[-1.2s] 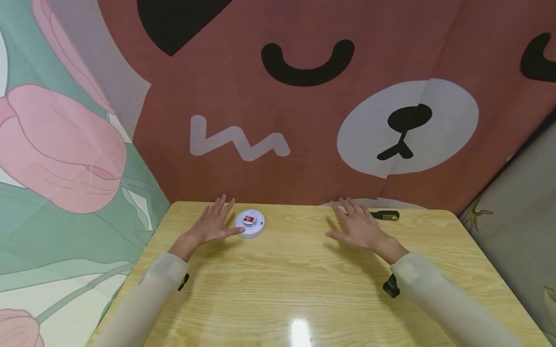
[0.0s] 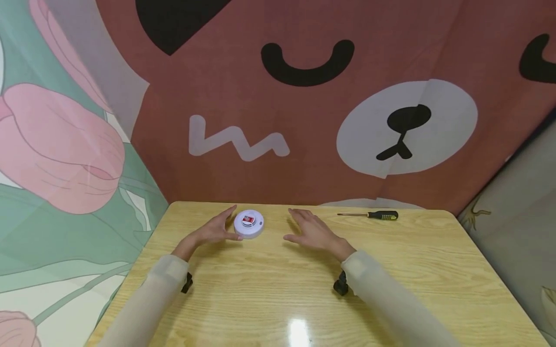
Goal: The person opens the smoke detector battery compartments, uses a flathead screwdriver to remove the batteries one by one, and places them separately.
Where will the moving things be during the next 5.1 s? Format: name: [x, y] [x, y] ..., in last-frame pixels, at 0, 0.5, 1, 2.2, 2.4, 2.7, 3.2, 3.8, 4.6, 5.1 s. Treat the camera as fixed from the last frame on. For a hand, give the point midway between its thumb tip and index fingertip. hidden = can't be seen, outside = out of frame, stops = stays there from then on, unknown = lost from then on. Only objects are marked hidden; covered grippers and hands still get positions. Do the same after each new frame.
white round smoke detector: [248, 224] [248, 224] [249, 223] [254, 224] [257, 225] [264, 225] [282, 227] [301, 236] [309, 244] [311, 247]
left hand: [242, 222] [243, 222] [246, 221] [252, 224] [256, 225] [263, 225] [279, 229] [299, 237] [310, 245] [311, 247]
right hand: [289, 224] [274, 224] [264, 224] [262, 224] [266, 224] [274, 225] [291, 229] [311, 238] [319, 246] [320, 248]

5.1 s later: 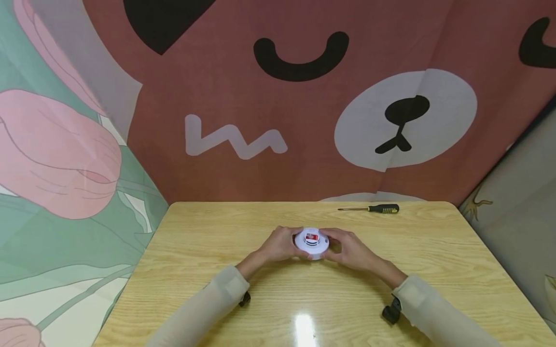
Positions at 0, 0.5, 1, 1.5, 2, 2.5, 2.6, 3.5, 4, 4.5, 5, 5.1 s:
white round smoke detector: [312, 243] [311, 241] [313, 236] [312, 228] [313, 230] stops
left hand: [312, 243] [312, 241] [313, 238] [309, 228] [308, 222] stops
right hand: [321, 244] [320, 245] [319, 238] [320, 229] [321, 223] [321, 223] [321, 224] stops

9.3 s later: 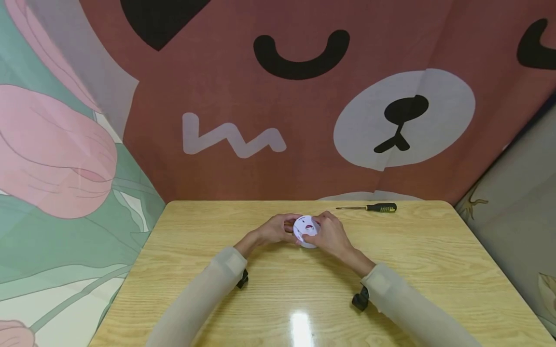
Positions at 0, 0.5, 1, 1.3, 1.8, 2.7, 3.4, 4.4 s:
white mounting cover plate with center hole: [308, 228] [312, 223] [321, 221] [329, 222] [346, 224] [371, 227] [386, 230] [404, 231]
right hand: [309, 230] [313, 225] [323, 224] [330, 224] [348, 224] [373, 230] [389, 232] [406, 235]

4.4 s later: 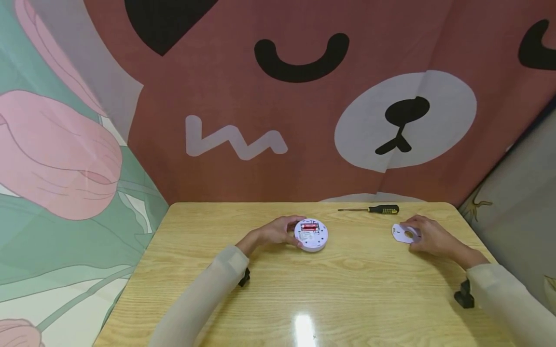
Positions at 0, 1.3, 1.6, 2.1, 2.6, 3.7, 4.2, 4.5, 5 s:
right hand: [408, 237] [388, 215] [382, 212] [378, 211] [374, 211] [372, 209] [375, 210] [379, 207] [379, 206]

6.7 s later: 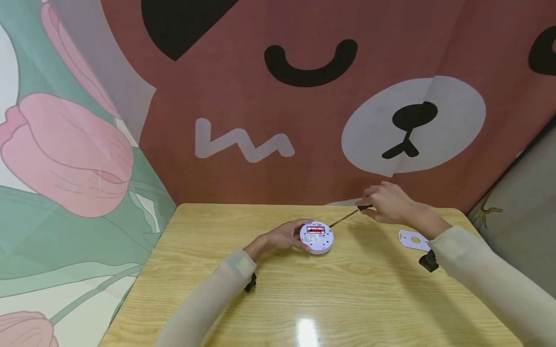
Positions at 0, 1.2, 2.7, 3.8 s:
black and yellow handled screwdriver: [356, 211] [340, 214] [340, 216] [355, 225]
right hand: [363, 210] [354, 211] [353, 211] [361, 225]

